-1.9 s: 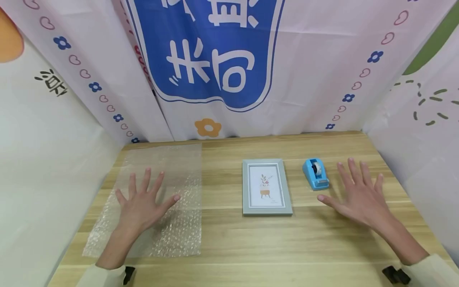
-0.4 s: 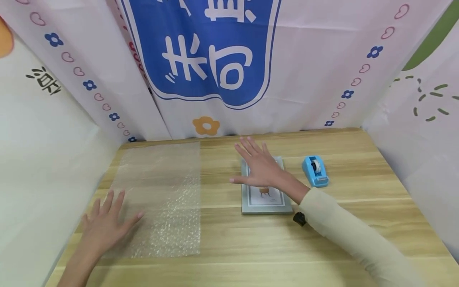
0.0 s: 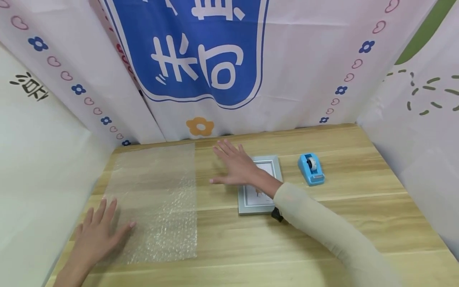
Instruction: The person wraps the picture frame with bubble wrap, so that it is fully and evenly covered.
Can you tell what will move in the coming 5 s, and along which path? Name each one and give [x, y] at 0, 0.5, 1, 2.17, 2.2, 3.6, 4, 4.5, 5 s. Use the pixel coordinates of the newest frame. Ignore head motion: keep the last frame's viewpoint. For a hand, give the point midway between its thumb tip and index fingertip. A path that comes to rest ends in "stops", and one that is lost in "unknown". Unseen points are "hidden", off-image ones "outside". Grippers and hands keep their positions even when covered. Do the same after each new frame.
clear bubble wrap sheet: [149, 199] [150, 199] [157, 206] [165, 206] [165, 206] [170, 211] stops
left hand: [117, 209] [116, 217] [126, 226] [129, 216] [129, 216] [148, 198] [179, 183] [213, 179] [231, 179]
right hand: [205, 163] [188, 169] [183, 174] [199, 191] [199, 192] [217, 180] [248, 170] [270, 170] [275, 174]

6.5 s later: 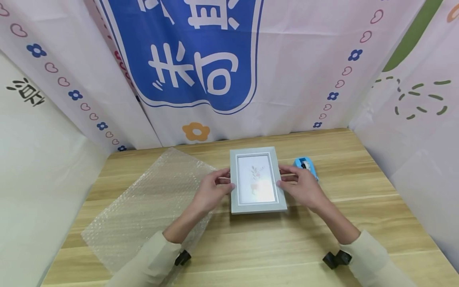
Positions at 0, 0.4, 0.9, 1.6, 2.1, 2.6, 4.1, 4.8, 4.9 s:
gray-blue picture frame: [257, 179] [248, 176] [234, 172] [203, 175] [183, 183] [162, 186] [164, 197] [164, 203] [165, 203]
left hand: [227, 177] [217, 173] [202, 168] [172, 172] [151, 181] [131, 184] [137, 196] [137, 203] [137, 203]
right hand: [272, 174] [266, 170] [255, 165] [225, 168] [205, 177] [183, 181] [180, 192] [180, 196] [179, 196]

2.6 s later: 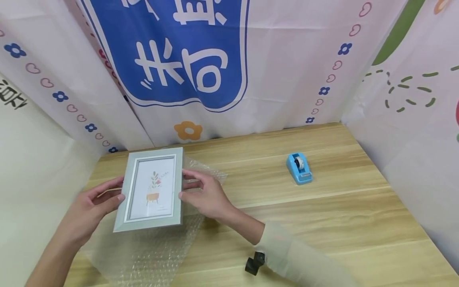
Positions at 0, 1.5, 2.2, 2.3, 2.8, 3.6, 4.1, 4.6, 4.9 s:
clear bubble wrap sheet: [151, 234] [151, 234] [151, 234] [151, 234] [151, 234] [151, 234] [151, 234] [151, 234] [150, 218]
gray-blue picture frame: [152, 188] [156, 198] [157, 204] [157, 205] [157, 206] stops
left hand: [121, 187] [128, 198] [129, 205] [128, 206] [129, 205] [128, 204] [128, 205] [117, 212] [122, 220]
right hand: [174, 182] [172, 192] [172, 196] [172, 197] [173, 198] [173, 202] [175, 203] [185, 189] [191, 192]

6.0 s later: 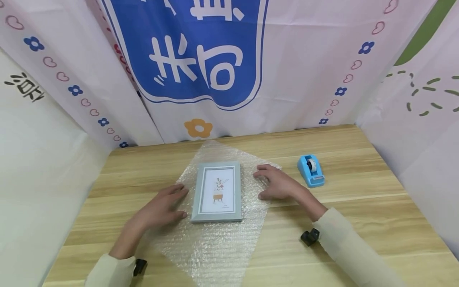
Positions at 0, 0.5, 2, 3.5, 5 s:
clear bubble wrap sheet: [216, 203] [233, 200] stops
gray-blue picture frame: [218, 191] [235, 187] stops
left hand: [181, 200] [197, 197] [199, 190] [199, 201] [189, 239]
right hand: [251, 185] [264, 181] [259, 175] [268, 196] [265, 226]

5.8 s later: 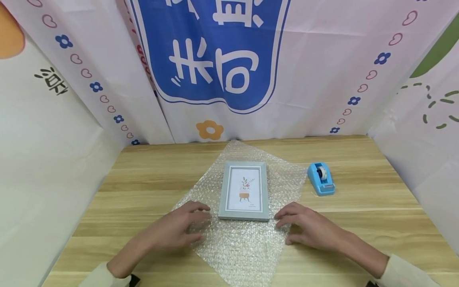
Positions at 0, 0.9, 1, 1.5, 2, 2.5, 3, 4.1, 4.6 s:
clear bubble wrap sheet: [241, 203] [241, 204] [241, 203] [241, 203] [241, 203] [241, 204] [240, 203] [242, 193] [242, 192]
left hand: [202, 226] [220, 201] stops
right hand: [273, 235] [267, 241] [267, 240] [269, 242] [265, 242] [264, 239] [263, 229] [267, 200] [266, 199]

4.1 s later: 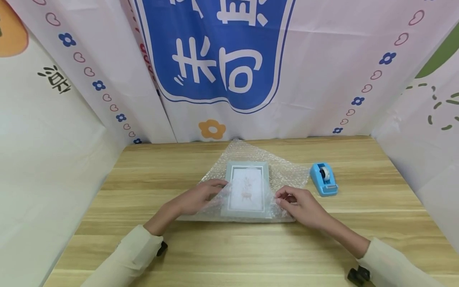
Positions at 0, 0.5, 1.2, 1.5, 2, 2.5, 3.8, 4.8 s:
left hand: [218, 197] [217, 182] [233, 197] [235, 204] [236, 205] [231, 204] [229, 210] [229, 210]
right hand: [270, 201] [269, 199] [268, 200] [268, 200] [255, 201] [254, 207] [252, 206] [244, 153]

